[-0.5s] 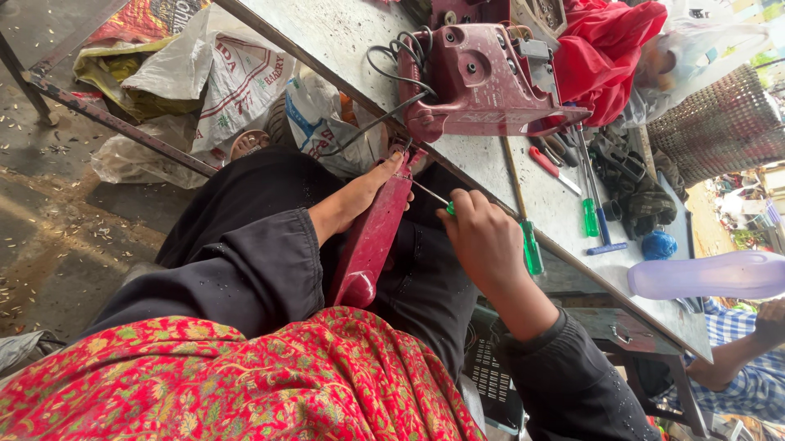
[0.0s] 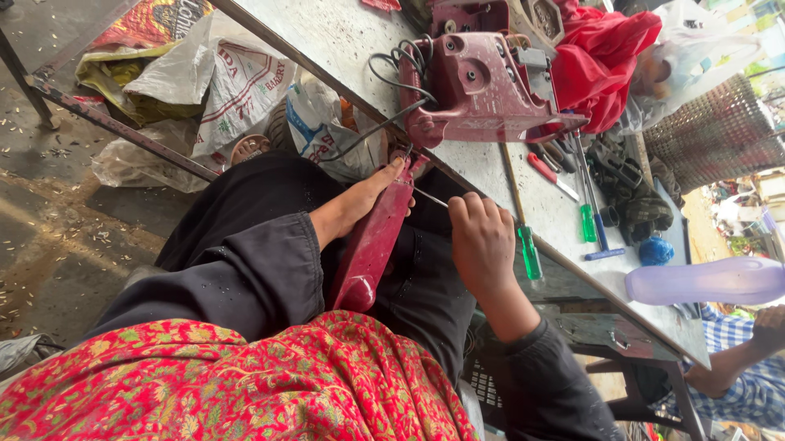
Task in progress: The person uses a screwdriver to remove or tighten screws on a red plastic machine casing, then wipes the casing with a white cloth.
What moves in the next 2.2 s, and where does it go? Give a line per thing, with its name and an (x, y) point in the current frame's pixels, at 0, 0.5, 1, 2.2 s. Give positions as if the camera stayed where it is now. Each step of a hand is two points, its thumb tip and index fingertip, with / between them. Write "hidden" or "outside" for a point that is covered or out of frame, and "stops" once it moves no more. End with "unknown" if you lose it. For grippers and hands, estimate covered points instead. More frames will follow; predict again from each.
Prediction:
small green-handled screwdriver: (446, 206) (447, 208) (424, 185) (436, 227)
right hand: (456, 217)/(455, 209) (444, 215)/(452, 208) (416, 188)/(424, 186) (437, 238)/(437, 223)

